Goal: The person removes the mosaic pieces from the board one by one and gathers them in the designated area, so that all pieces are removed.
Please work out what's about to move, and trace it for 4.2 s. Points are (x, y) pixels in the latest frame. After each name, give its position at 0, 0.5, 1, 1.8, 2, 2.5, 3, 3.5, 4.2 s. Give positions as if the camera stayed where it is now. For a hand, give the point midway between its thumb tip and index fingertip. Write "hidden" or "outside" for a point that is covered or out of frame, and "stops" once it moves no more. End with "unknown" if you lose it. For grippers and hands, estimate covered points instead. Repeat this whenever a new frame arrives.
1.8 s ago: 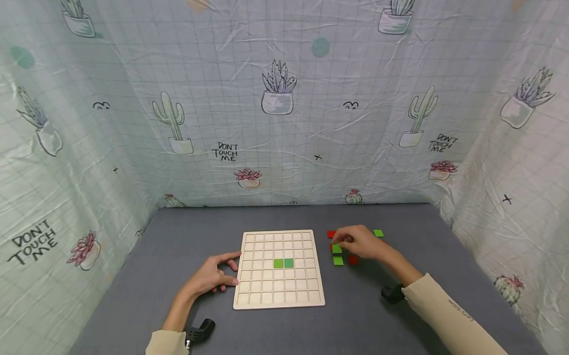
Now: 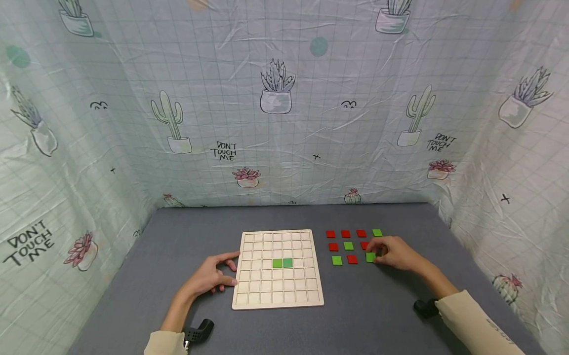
right hand: (369, 258) (367, 261) (368, 261) (365, 254) (359, 249) (327, 247) (302, 249) (289, 256) (285, 263)

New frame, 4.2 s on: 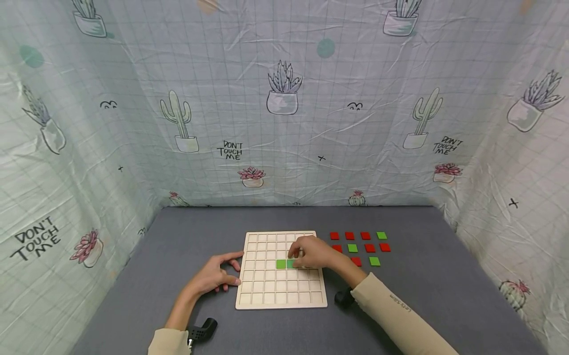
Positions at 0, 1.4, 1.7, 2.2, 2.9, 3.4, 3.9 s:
teal green square mosaic tile: (291, 263) (291, 263) (292, 263) (297, 260) (334, 253) (358, 251) (382, 254)
right hand: (289, 264) (289, 261) (289, 261) (295, 257) (332, 250) (357, 248) (381, 250)

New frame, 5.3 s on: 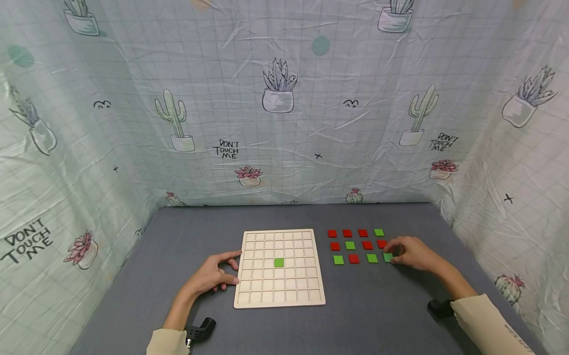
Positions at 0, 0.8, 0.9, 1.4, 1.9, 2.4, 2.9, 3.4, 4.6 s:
right hand: (386, 259) (385, 260) (385, 260) (377, 251) (350, 244) (322, 245) (295, 252) (280, 259) (274, 266)

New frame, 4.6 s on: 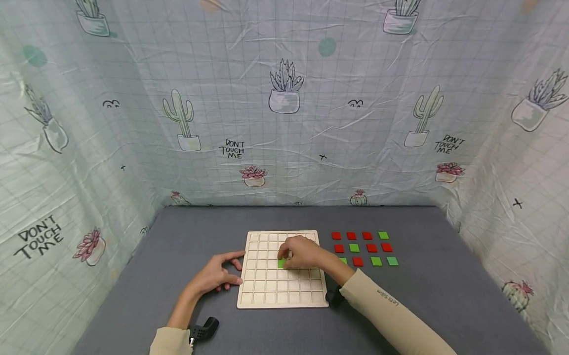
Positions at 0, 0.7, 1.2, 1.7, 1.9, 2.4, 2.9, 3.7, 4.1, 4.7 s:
light green square mosaic tile: (282, 263) (282, 263) (283, 263) (283, 263) (284, 263) (305, 262) (334, 264) (347, 276) stops
right hand: (279, 266) (280, 264) (281, 261) (280, 261) (282, 260) (304, 259) (332, 262) (346, 275) (345, 279) (344, 280)

